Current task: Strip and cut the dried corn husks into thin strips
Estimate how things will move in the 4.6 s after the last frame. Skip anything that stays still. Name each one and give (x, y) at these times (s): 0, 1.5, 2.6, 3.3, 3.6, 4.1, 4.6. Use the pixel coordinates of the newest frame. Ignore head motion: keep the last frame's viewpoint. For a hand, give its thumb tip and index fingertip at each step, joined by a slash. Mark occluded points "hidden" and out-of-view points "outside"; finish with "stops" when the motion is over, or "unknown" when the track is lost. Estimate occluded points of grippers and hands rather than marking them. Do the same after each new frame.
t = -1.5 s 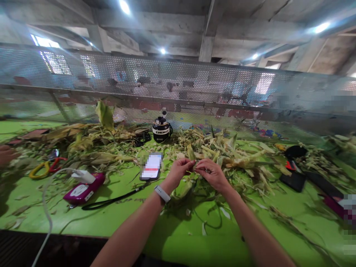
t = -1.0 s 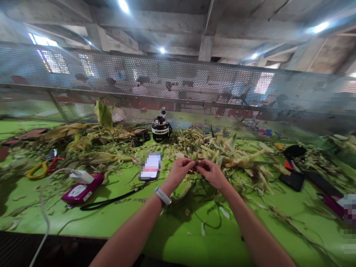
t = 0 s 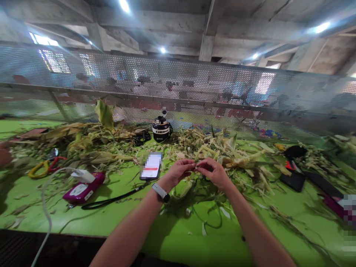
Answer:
pale green corn husk piece: (196, 165) (203, 157) (213, 161) (215, 165) stops
left hand: (197, 166)/(194, 164) (200, 166)/(199, 161) (201, 164)/(197, 169) (200, 164)/(198, 167) (197, 161)/(199, 163) (201, 166)/(199, 166) (201, 166)/(202, 168)
right hand: (197, 169)/(196, 167) (200, 166)/(202, 162) (204, 159)/(205, 169) (204, 160)/(202, 166) (203, 161)/(201, 163) (203, 160)/(204, 166) (202, 160)/(204, 165)

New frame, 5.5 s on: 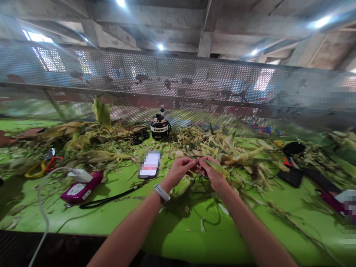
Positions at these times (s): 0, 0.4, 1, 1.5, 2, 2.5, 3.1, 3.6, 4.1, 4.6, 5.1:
left hand: (199, 162)/(197, 167) (199, 163)/(198, 169) (198, 163)/(198, 165) (200, 163)/(196, 169) (201, 163)/(196, 168) (200, 163)/(198, 158) (200, 164)/(199, 159) (201, 164)/(196, 170) (202, 166)/(203, 163) (202, 165)/(201, 165) (201, 165)/(197, 169)

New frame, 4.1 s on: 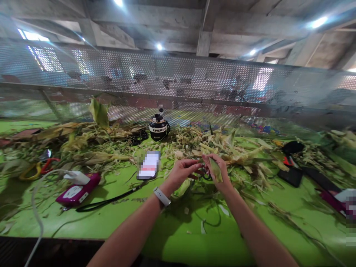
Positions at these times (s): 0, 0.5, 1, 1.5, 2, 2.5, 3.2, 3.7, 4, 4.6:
pale green corn husk piece: (214, 168) (213, 168) (213, 170) (214, 169) (213, 169) (205, 168) (208, 169) stops
left hand: (202, 166)/(203, 164) (201, 165)/(201, 165) (200, 165)/(197, 170) (199, 165)/(195, 168) (200, 166)/(194, 170) (197, 162)/(189, 168) (202, 165)/(194, 168) (200, 163)/(199, 165) stops
right hand: (203, 156)/(204, 163) (202, 157)/(203, 163) (201, 158)/(202, 164) (202, 159)/(202, 165) (200, 160)/(201, 166) (199, 166)/(199, 168) (198, 160)/(199, 165) (202, 159)/(202, 164) stops

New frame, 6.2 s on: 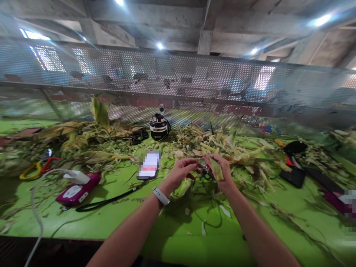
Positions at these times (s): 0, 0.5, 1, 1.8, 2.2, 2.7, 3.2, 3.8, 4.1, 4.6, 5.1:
pale green corn husk piece: (215, 168) (214, 168) (214, 169) (215, 169) (215, 172) (214, 171) (204, 163) stops
left hand: (200, 164)/(201, 163) (200, 164)/(201, 163) (199, 163)/(199, 165) (200, 164)/(198, 168) (200, 165)/(198, 166) (201, 166)/(194, 169) (196, 160)/(190, 166) (196, 160)/(193, 165) (197, 161)/(194, 166) (196, 161)/(190, 168) (196, 160)/(191, 166)
right hand: (204, 156)/(204, 163) (204, 159)/(204, 160) (204, 160)/(203, 161) (204, 159)/(203, 161) (203, 162)/(202, 163) (201, 162)/(201, 165) (196, 167)/(197, 163) (198, 167)/(196, 165) (197, 166)/(196, 166) stops

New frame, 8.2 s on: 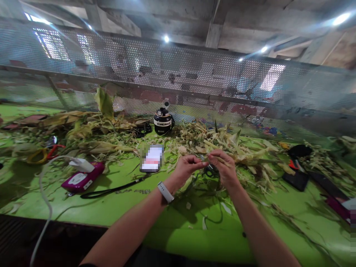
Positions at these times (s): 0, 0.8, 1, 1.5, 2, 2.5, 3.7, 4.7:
pale green corn husk piece: (218, 159) (201, 155) (201, 155) (210, 161) (213, 163) (216, 158) (204, 157) (214, 165)
left hand: (209, 165)/(201, 166) (201, 158)/(193, 163) (200, 157)/(195, 161) (205, 160)/(200, 161) (206, 159)/(200, 161) (207, 161)/(205, 160) (203, 158)/(196, 164) (206, 161)/(203, 164)
right hand: (209, 158)/(209, 158) (200, 165)/(201, 162) (201, 164)/(200, 163) (203, 163)/(203, 162) (206, 159)/(204, 158) (210, 156)/(210, 162) (202, 164)/(204, 165) (206, 163)/(204, 159)

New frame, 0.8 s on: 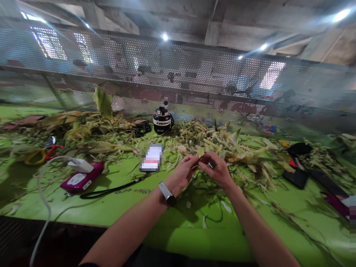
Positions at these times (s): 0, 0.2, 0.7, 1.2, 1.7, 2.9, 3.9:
pale green corn husk piece: (201, 154) (200, 154) (210, 160) (213, 162) (216, 157) (203, 156) (214, 164)
left hand: (200, 157)/(193, 162) (200, 156)/(195, 160) (204, 159)/(199, 160) (206, 158)/(200, 160) (207, 160)/(205, 159) (202, 157)/(195, 163) (206, 160)/(203, 163)
right hand: (200, 164)/(201, 161) (200, 163)/(200, 162) (203, 162)/(203, 161) (206, 158)/(204, 158) (210, 155)/(210, 161) (201, 163)/(204, 164) (205, 162)/(204, 158)

